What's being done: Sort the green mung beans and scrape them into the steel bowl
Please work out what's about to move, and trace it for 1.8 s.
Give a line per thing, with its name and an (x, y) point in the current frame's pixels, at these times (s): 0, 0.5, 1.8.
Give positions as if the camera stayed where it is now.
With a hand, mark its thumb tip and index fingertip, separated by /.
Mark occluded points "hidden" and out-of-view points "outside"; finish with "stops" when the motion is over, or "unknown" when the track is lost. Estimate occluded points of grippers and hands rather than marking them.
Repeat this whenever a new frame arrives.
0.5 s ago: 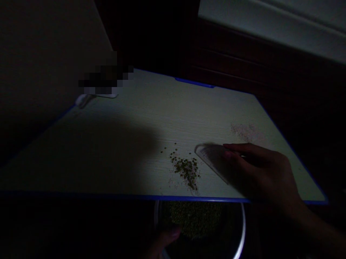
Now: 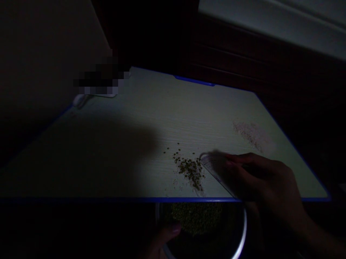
clear plastic scraper: (223, 171) (223, 169) (230, 154)
steel bowl with mung beans: hidden (200, 228) (189, 222)
right hand: (229, 165)/(226, 164) (230, 162)/(227, 161) (238, 144)/(237, 144)

